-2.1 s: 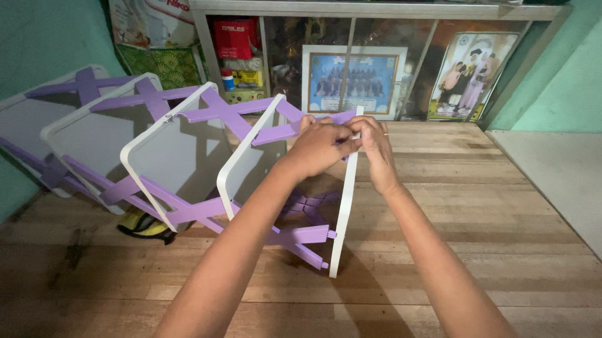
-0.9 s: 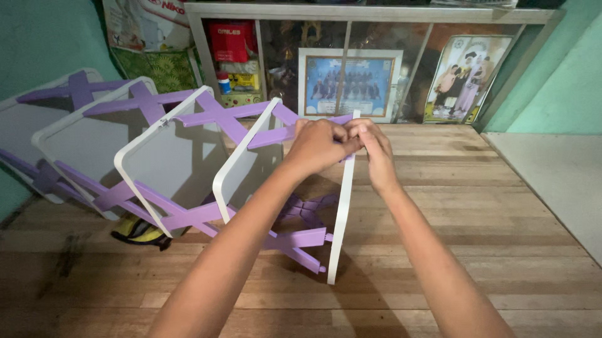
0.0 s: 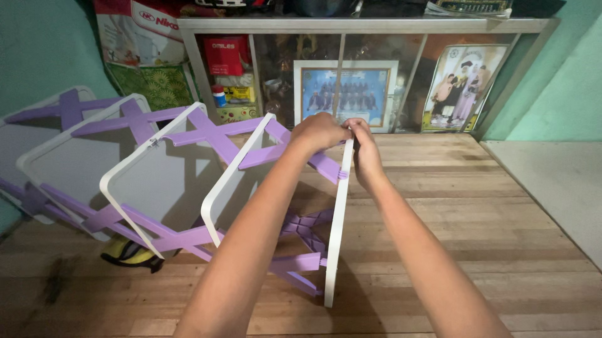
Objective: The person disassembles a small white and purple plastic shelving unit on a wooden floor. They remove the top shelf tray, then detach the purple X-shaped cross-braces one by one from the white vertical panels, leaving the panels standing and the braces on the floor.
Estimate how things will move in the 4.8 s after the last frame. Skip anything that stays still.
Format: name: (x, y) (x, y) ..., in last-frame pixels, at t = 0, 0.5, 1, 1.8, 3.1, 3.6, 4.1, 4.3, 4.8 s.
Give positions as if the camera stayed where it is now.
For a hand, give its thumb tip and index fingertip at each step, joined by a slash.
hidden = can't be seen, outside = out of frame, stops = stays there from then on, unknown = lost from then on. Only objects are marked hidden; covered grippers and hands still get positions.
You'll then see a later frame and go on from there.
left hand: (353, 136)/(336, 141) (352, 136)/(337, 145) (349, 133)/(338, 136) (344, 145)/(343, 146) (336, 153)/(337, 139) (346, 146)/(341, 133) (346, 130)/(338, 145) (355, 134)/(344, 144) (359, 138)/(349, 142)
right hand: (355, 126)/(347, 126) (355, 123)/(349, 125) (349, 119)/(345, 121) (357, 134)/(346, 125) (346, 143)/(342, 140) (362, 121)/(350, 122) (351, 126)/(347, 131) (358, 124)/(349, 128) (353, 131)/(354, 131)

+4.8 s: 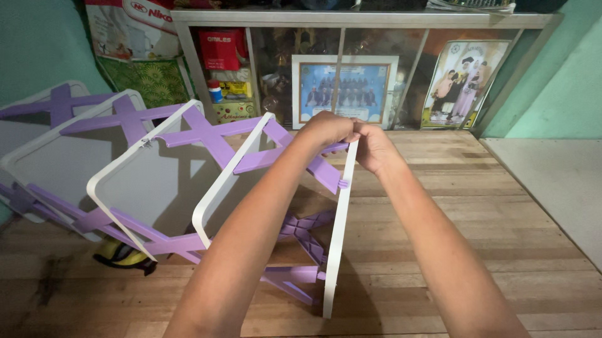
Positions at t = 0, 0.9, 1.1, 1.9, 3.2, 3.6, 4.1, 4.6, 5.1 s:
white and purple shelving unit: (136, 182) (132, 184) (132, 184) (132, 184) (132, 184) (209, 220) (202, 201) (307, 185) (308, 192)
white square shelf tray: (340, 220) (369, 219) (388, 209) (398, 219) (162, 144) outside outside (5, 160) (25, 165)
left hand: (358, 136)/(348, 140) (387, 198)/(361, 186) (366, 219)/(355, 200) (369, 267)/(340, 229) (65, 218)/(52, 192) outside outside outside outside
right hand: (352, 129)/(352, 128) (408, 125)/(410, 126) (430, 113)/(425, 114) (450, 237)/(441, 234) (311, 151)/(303, 111) (251, 169)/(231, 129) (284, 176)/(282, 146) (419, 158)/(411, 139) (283, 209)/(287, 176)

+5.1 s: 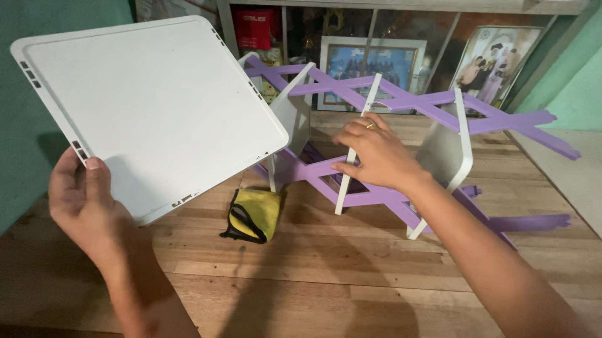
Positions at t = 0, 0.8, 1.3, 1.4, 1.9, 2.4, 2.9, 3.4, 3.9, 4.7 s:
white and purple shelving unit: (362, 148) (423, 130) (435, 129) (435, 129) (438, 132) (454, 136) (456, 134) (449, 136) (436, 129) (424, 133)
white square shelf tray: (152, 115) (174, 141) (216, 177) (220, 182) (221, 179) (222, 181) (222, 181) (212, 185) stops
yellow cloth with black trim: (253, 215) (253, 215) (253, 215) (253, 215) (253, 215) (269, 214) (241, 221) (219, 253) stops
left hand: (93, 160)/(86, 145) (107, 168)/(102, 159) (169, 198)/(170, 194) (174, 198)/(175, 195) (181, 196)/(178, 196) (274, 196)/(272, 192) (272, 213)/(262, 213) (242, 222)/(244, 221) (229, 205)/(212, 198) (258, 209)/(256, 199)
right hand: (335, 167)/(337, 140) (442, 148)/(450, 139) (399, 149)/(399, 129) (359, 154)/(359, 129) (348, 178)/(362, 168) (424, 184)/(418, 187) (416, 188)/(418, 193) (406, 188)/(409, 191) (342, 158)/(344, 155) (433, 187)/(467, 172)

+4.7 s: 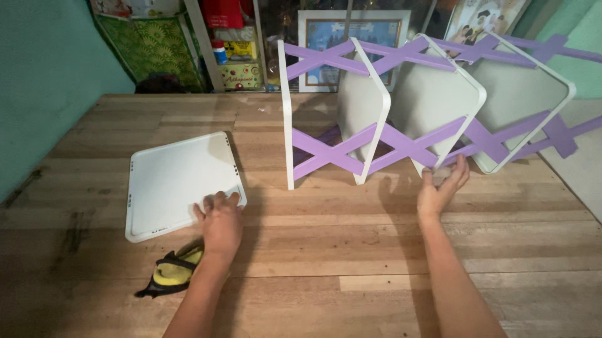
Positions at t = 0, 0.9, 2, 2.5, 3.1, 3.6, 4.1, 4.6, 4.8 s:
white and purple shelving unit: (414, 111) (385, 105) (349, 106) (334, 111) (330, 109) (325, 109) stops
purple X-shaped cross-brace: (559, 135) (559, 135) (559, 135) (511, 201) (508, 200) (490, 204) (478, 203) (477, 206) (476, 207)
left hand: (239, 207)/(235, 196) (198, 218)/(207, 213) (312, 158)/(283, 137) (322, 153)/(305, 133) (430, 194)/(410, 156) (412, 194)/(397, 156) (406, 187)/(393, 153) stops
right hand: (425, 169)/(461, 151) (391, 176)/(417, 160) (470, 151)/(496, 126) (428, 173)/(433, 159) (425, 172)/(425, 165) (409, 175)/(417, 156) (404, 176)/(414, 169) (404, 175)/(413, 168) (403, 177)/(414, 174)

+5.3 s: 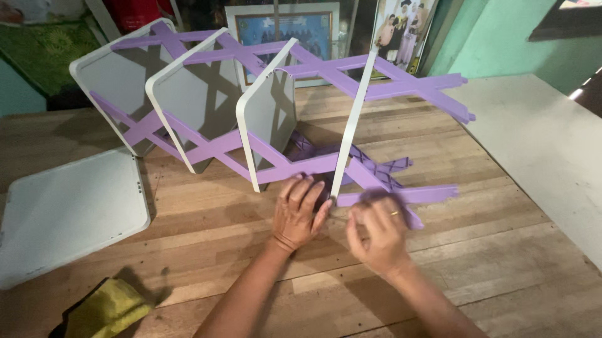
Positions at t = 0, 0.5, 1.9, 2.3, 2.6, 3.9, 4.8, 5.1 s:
purple X-shaped cross-brace: (388, 195) (393, 196) (395, 195) (391, 194) (391, 193) (393, 190) (403, 191) (416, 195)
left hand: (333, 201)/(324, 179) (327, 206)/(331, 185) (328, 206)/(332, 189) (328, 204)/(331, 188) (328, 205)/(331, 188) (339, 207)/(330, 184) (318, 186)/(307, 161) (318, 186)/(307, 160)
right hand: (351, 214)/(354, 210) (338, 216)/(344, 195) (334, 204)/(347, 188) (344, 221)/(352, 208) (341, 208)/(341, 199) (353, 197)/(354, 216) (346, 175)/(350, 157) (351, 173)/(359, 171)

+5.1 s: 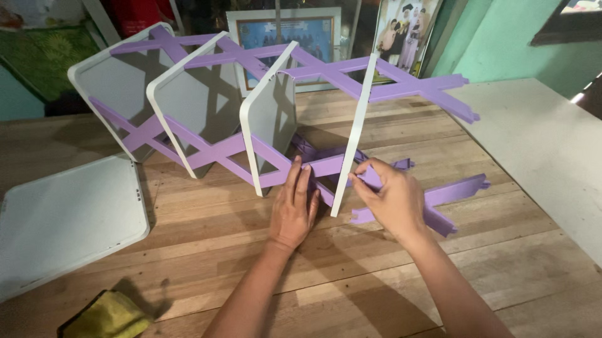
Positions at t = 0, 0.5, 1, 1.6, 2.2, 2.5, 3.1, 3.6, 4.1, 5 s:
white and purple shelving unit: (241, 113) (240, 111) (241, 113) (235, 113) (218, 114) (226, 113) (229, 116) (224, 95) (215, 105) (199, 113)
purple X-shaped cross-brace: (419, 201) (427, 211) (395, 204) (454, 191) (458, 191) (459, 192) (454, 195) stops
left hand: (317, 191)/(306, 165) (366, 224)/(356, 195) (356, 223)/(352, 197) (342, 213)/(337, 203) (319, 216)/(316, 225) (356, 205)/(350, 175) (325, 147)/(311, 159) (292, 173)/(290, 169) (294, 190)/(288, 175) (290, 200)/(284, 190)
right hand: (351, 178)/(359, 176) (395, 175)/(396, 166) (386, 229)/(397, 177) (441, 200)/(463, 178) (447, 194)/(462, 186) (443, 186)/(460, 171) (326, 174)/(329, 153) (290, 186)/(318, 137) (303, 191)/(313, 155) (393, 138)/(371, 135)

